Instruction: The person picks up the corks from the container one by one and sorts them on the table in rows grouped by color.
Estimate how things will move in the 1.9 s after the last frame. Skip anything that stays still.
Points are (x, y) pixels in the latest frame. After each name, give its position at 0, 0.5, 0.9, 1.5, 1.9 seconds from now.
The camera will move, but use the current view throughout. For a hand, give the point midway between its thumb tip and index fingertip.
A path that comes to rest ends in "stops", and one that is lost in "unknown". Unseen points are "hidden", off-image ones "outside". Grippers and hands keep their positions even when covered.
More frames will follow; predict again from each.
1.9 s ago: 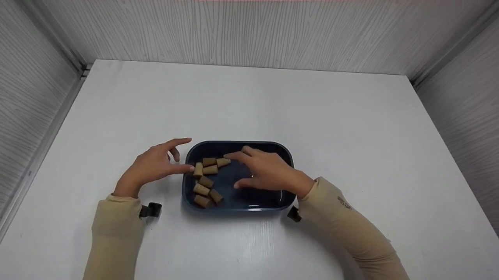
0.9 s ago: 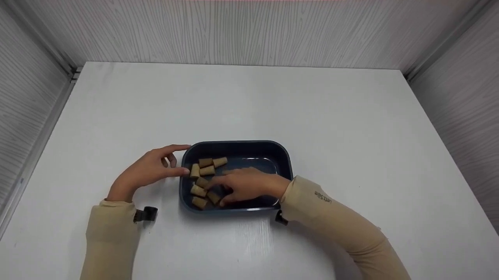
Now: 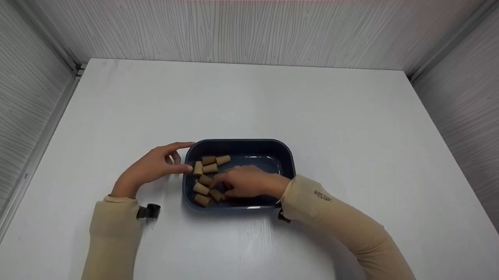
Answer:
dark brown cork: (216, 194) (215, 189) (219, 180) (239, 161) (264, 147)
right hand: (213, 189) (213, 185) (217, 174) (238, 157) (263, 144)

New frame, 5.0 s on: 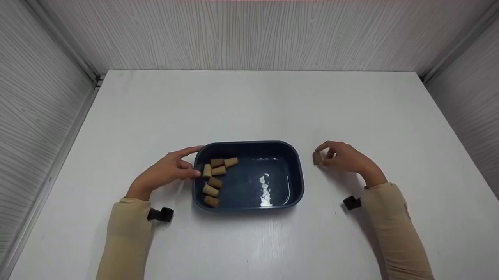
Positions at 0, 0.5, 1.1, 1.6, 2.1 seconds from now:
right hand: (316, 154) (318, 149) (322, 142) (316, 137) (293, 135)

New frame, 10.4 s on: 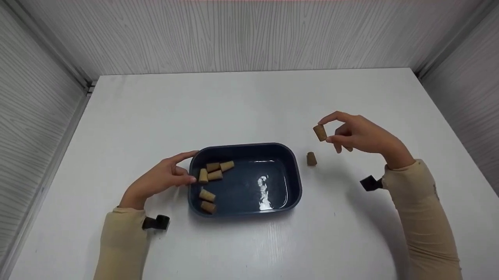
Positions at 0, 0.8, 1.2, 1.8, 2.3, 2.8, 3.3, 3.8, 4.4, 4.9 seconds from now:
dark brown cork: (320, 133) (328, 145) (329, 151) (329, 157) stops
right hand: (319, 130) (326, 142) (328, 147) (329, 153) (324, 154) (325, 155) stops

